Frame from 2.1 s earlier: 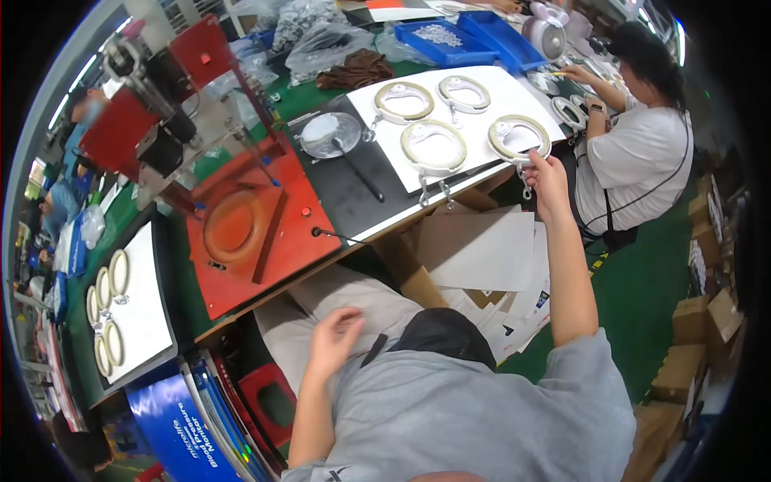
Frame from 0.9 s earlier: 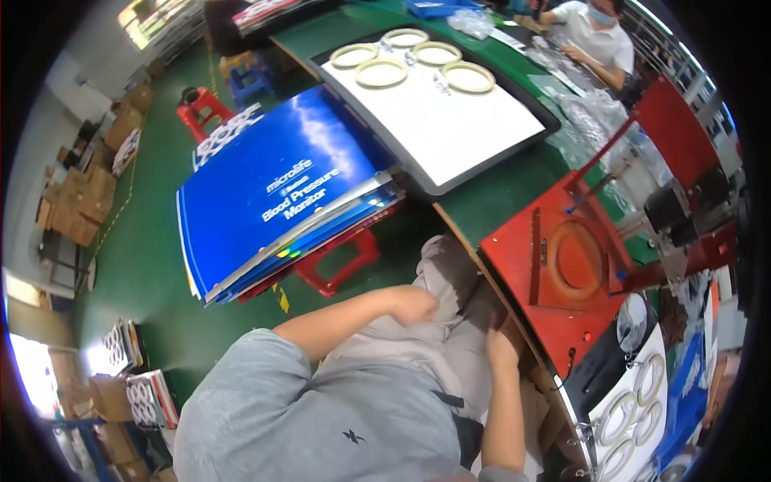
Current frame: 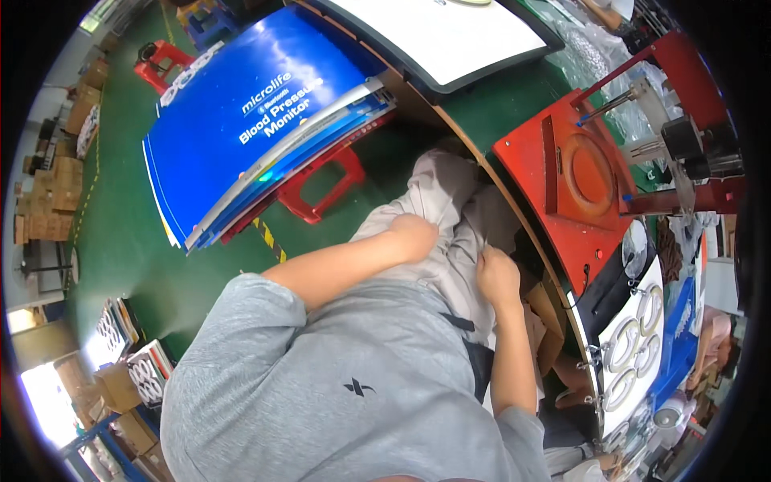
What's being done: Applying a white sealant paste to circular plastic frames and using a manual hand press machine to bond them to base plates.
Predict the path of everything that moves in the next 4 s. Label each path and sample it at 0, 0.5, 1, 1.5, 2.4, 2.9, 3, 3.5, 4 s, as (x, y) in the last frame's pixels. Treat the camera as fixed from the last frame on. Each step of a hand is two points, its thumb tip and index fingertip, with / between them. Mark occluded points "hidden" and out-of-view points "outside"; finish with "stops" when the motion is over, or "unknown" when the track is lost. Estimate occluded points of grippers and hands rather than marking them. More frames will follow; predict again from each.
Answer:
blue printed cardboard sheet: (259, 120) (259, 120) (252, 115) (217, 137) (606, 369) (488, 452) (470, 425) (471, 427) (486, 398)
left hand: (420, 245)/(420, 240) (410, 235)/(411, 225) (280, 151)/(272, 113) (123, 170)/(126, 153) (270, 123)/(311, 47) (496, 400)/(519, 395) (491, 369)/(517, 365) (472, 245)/(477, 247) (469, 250)/(470, 256)
right hand: (481, 256)/(485, 259) (477, 274)/(482, 277) (471, 273)/(474, 271) (462, 247)/(491, 205) (559, 432)/(576, 415) outside outside/(425, 480) (465, 460)/(463, 457) (449, 419)/(445, 422)

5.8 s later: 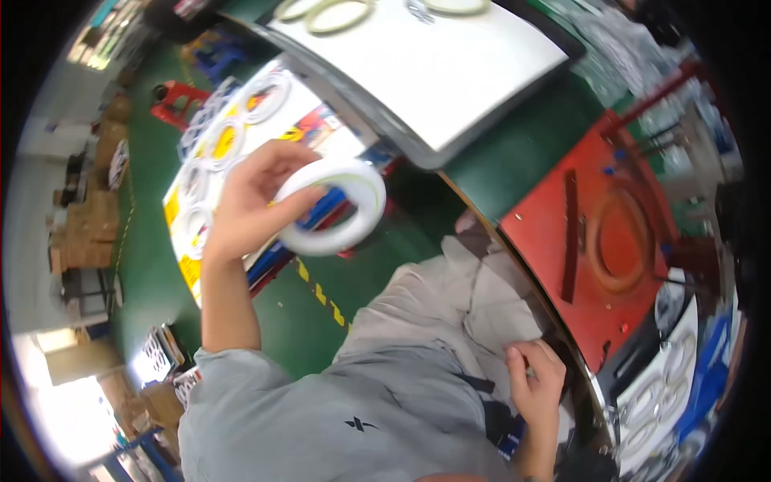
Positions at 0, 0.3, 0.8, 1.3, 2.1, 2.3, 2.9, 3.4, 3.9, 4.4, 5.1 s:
white circular base plate: (330, 206) (522, 197) (613, 232) stops
beige circular frame with metal clasp: (455, 4) (455, 4) (455, 4) (455, 4) (485, 28) (529, 203) (551, 331) (559, 349) (561, 343) (507, 351) (504, 350)
thin black applicator brush: (634, 359) (634, 359) (634, 359) (634, 359) (634, 359) (634, 359) (634, 359) (634, 359) (634, 359) (646, 321) (671, 315)
left hand: (311, 193)/(311, 159) (509, 244)/(530, 169) (603, 297)/(627, 283) (418, 0)/outside (454, 6)/outside (517, 142)/(518, 111) (480, 297)/(505, 276) (485, 323)/(507, 303) (503, 330)/(524, 309) (477, 330)/(489, 322) (479, 330)/(494, 323)
right hand: (509, 350)/(509, 350) (499, 352)/(503, 346) (594, 343)/(589, 336) (505, 325)/(535, 285) (486, 327)/(494, 303) (568, 353)/(577, 274) (571, 346)/(604, 310) (567, 366)/(616, 334) (614, 368)/(628, 331) (633, 338)/(636, 345) (666, 342)/(665, 339)

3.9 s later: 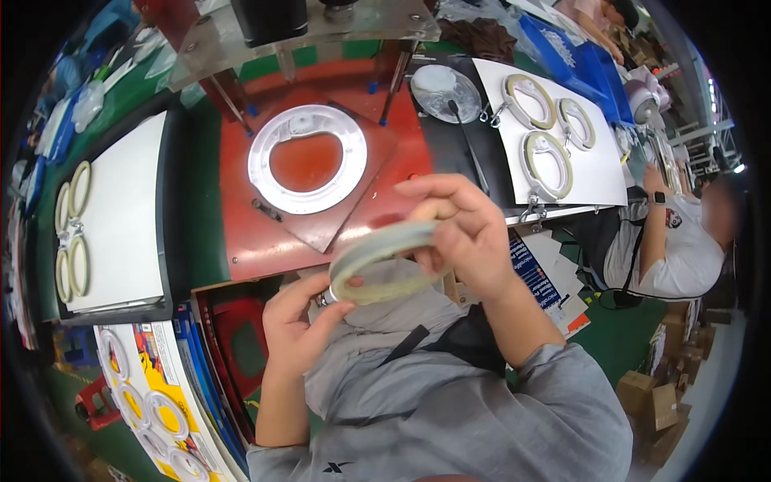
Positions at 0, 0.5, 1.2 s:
beige circular frame with metal clasp: (388, 261) (410, 288) (406, 290)
thin black applicator brush: (470, 151) (466, 127) (476, 95)
left hand: (348, 307)/(340, 278) (371, 308)/(371, 292) (371, 306)/(374, 288)
right hand: (429, 227)/(406, 186) (472, 152)/(484, 150) (498, 114)/(496, 113)

